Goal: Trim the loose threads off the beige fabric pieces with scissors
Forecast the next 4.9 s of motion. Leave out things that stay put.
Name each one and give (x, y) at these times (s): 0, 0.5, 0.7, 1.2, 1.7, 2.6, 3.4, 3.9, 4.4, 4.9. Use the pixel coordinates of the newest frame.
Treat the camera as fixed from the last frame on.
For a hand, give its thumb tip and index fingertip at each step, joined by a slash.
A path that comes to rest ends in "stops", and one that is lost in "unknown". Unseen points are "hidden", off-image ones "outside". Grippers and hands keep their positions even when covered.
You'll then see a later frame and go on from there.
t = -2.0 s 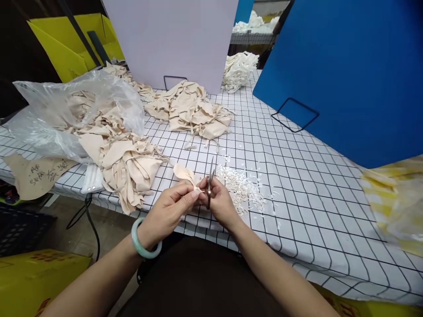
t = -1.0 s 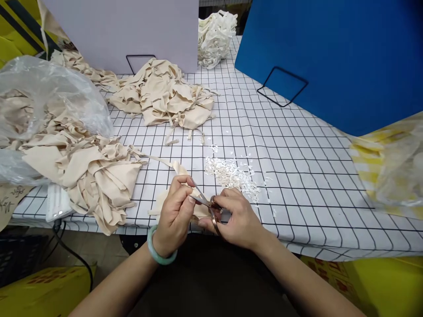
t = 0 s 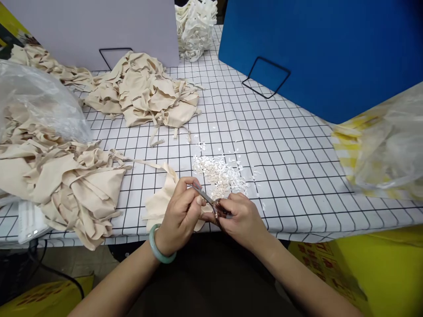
metal scissors: (211, 202) (210, 204) (167, 217) (150, 0) (120, 161) (167, 150) (171, 207) (185, 192) (194, 198) (195, 205)
beige fabric piece: (165, 201) (166, 204) (157, 202) (132, 60) (162, 92) (162, 92) (162, 92) (162, 92) hidden hidden
beige fabric piece: hidden hidden hidden hidden hidden (133, 189) (129, 196) (128, 215) (160, 215) (175, 207)
left hand: (200, 196)/(206, 208) (146, 212)/(140, 196) (150, 219)/(156, 212) (106, 55)/(112, 44) (133, 204)/(138, 208) (135, 213)/(152, 209) (143, 207)/(152, 219) (135, 195)/(149, 205) (161, 196)/(173, 206) (176, 197)/(180, 213)
right hand: (202, 211)/(225, 221) (196, 212)/(201, 197) (185, 216)/(177, 215) (146, 51)/(154, 43) (121, 171)/(125, 166) (147, 181)/(159, 171) (168, 206)/(159, 204) (154, 215)/(164, 202) (174, 217)/(187, 211) (184, 223)/(211, 220)

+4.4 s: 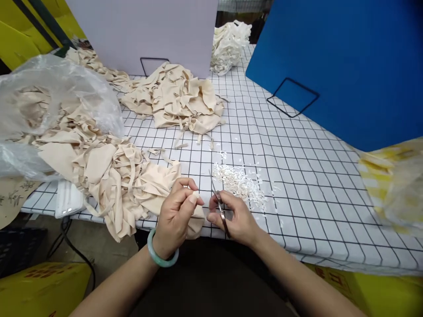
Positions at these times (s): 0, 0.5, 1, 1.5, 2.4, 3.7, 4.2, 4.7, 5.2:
metal scissors: (219, 202) (220, 208) (221, 209) (253, 202) (186, 187) (214, 201) (215, 210) (216, 210) (231, 209)
beige fabric piece: (190, 211) (205, 206) (205, 204) (187, 201) (183, 212) (192, 215) (203, 216) (203, 217) (193, 196)
left hand: (194, 194)/(202, 205) (207, 197)/(209, 213) (213, 199)/(213, 215) (227, 197)/(231, 208) (170, 195)/(177, 207) (179, 184)/(185, 198) (204, 199)/(211, 218) (208, 203)/(215, 219) (229, 202)/(229, 219)
right hand: (200, 216)/(210, 213) (209, 223)/(234, 225) (211, 223)/(236, 227) (234, 210)/(239, 212) (181, 198)/(181, 193) (203, 218)/(219, 218) (206, 226)/(230, 228) (206, 225)/(230, 228) (222, 217)/(243, 229)

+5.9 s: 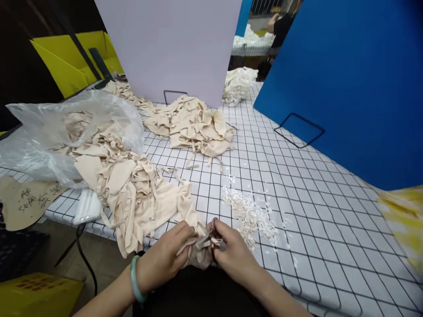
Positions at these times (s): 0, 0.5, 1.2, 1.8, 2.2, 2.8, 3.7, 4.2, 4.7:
metal scissors: (210, 235) (229, 114) (206, 161) (221, 188) (184, 207) (218, 191) (205, 204) (230, 231) (232, 231)
beige fabric piece: (196, 238) (214, 118) hidden hidden hidden hidden hidden hidden hidden
beige fabric piece: hidden hidden (187, 178) (185, 203) (174, 205) (189, 205) (188, 230) (188, 211) (190, 209)
left hand: (186, 242)/(197, 237) (178, 143)/(183, 137) (186, 182)/(192, 172) (180, 161)/(190, 168) (152, 197)/(165, 207) (208, 219)/(208, 219) (186, 204)/(195, 216) (215, 218)/(220, 231) (217, 222)/(226, 232)
right hand: (213, 246)/(210, 241) (212, 125)/(221, 122) (185, 180)/(198, 174) (200, 196)/(204, 192) (180, 217)/(184, 206) (204, 204)/(208, 197) (188, 216)/(195, 216) (216, 246)/(240, 252) (217, 244)/(243, 252)

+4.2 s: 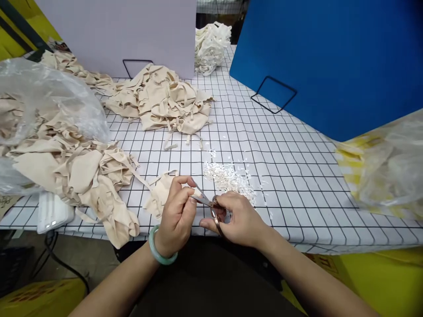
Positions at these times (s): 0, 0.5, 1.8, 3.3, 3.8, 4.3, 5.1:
metal scissors: (211, 204) (212, 204) (222, 194) (181, 173) (161, 173) (170, 181) (192, 204)
beige fabric piece: (163, 194) (165, 192) (180, 207) (169, 212) (157, 219) (159, 214) (174, 206)
left hand: (193, 195)/(199, 207) (196, 198)/(205, 206) (143, 188)/(152, 186) (155, 189)/(156, 195) (132, 203)/(144, 219) (142, 190)/(157, 201) (173, 200)/(186, 208)
right hand: (197, 221)/(222, 220) (199, 219)/(224, 220) (207, 200)/(215, 196) (166, 194)/(173, 190) (149, 199)/(152, 193) (149, 199)/(163, 195) (180, 223)/(206, 220)

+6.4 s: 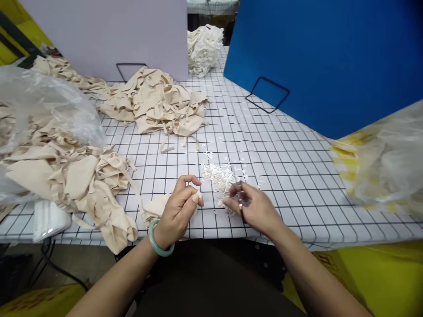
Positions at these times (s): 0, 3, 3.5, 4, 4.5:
metal scissors: (239, 194) (201, 174) (184, 175) (188, 186) (161, 176)
beige fabric piece: (162, 207) (167, 97) (167, 97) (167, 97) hidden
beige fabric piece: hidden hidden (149, 190) (165, 199) (151, 195)
right hand: (221, 200)/(232, 199) (181, 178)/(191, 170) (160, 203)/(172, 187) (175, 198)/(182, 190) (138, 204)/(151, 197)

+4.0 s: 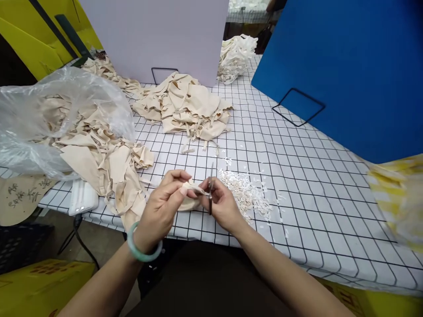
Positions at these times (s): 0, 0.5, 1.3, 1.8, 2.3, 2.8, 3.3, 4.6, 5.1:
metal scissors: (211, 188) (187, 174) (214, 210) (213, 209) (213, 208) (220, 208) (263, 196) (203, 179) (185, 158)
beige fabric piece: (189, 195) (179, 190) (187, 188) (186, 191) (185, 190) (188, 192) (191, 189) (190, 172) (169, 170)
left hand: (186, 185)/(195, 197) (178, 184)/(188, 200) (200, 197)/(205, 211) (200, 200)/(205, 214) (202, 201)/(209, 212) (213, 199)/(217, 211) (213, 194)/(214, 212) (186, 186)/(181, 191) (164, 181)/(176, 189)
right hand: (198, 196)/(204, 190) (166, 196)/(175, 192) (203, 226)/(223, 224) (201, 223)/(221, 225) (200, 222)/(219, 224) (210, 217)/(227, 224) (239, 201)/(245, 195) (194, 180)/(197, 173) (164, 174)/(174, 171)

